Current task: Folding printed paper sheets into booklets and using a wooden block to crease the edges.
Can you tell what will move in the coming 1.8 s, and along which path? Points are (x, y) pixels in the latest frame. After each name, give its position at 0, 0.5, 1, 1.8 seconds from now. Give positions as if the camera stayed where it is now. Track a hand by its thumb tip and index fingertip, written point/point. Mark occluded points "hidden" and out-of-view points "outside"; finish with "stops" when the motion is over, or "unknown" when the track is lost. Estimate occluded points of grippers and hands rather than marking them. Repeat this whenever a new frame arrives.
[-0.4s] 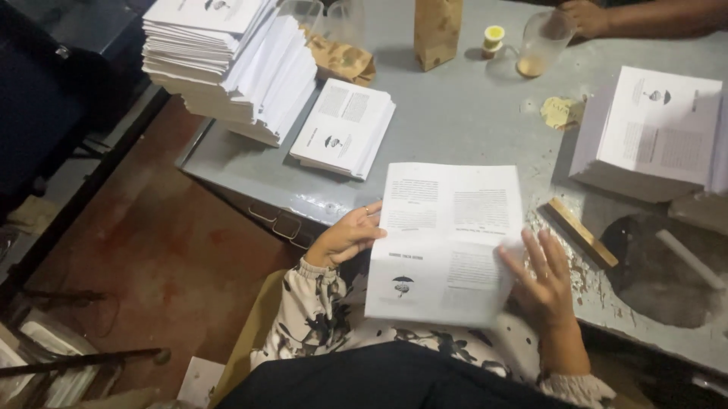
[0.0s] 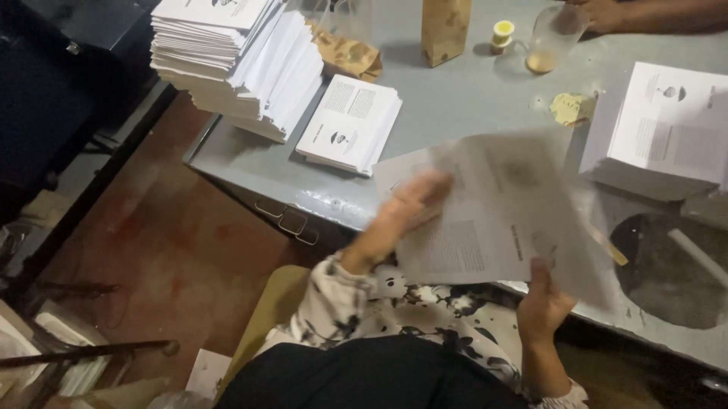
printed paper sheet: (495, 212) (501, 220) (460, 222) (451, 228)
left hand: (422, 204)/(435, 173) (478, 254)/(492, 233) (478, 261)/(480, 242) (415, 262)/(411, 250)
right hand: (535, 275)/(538, 262) (480, 258)/(506, 268) (488, 253)/(491, 245) (484, 255)/(480, 251)

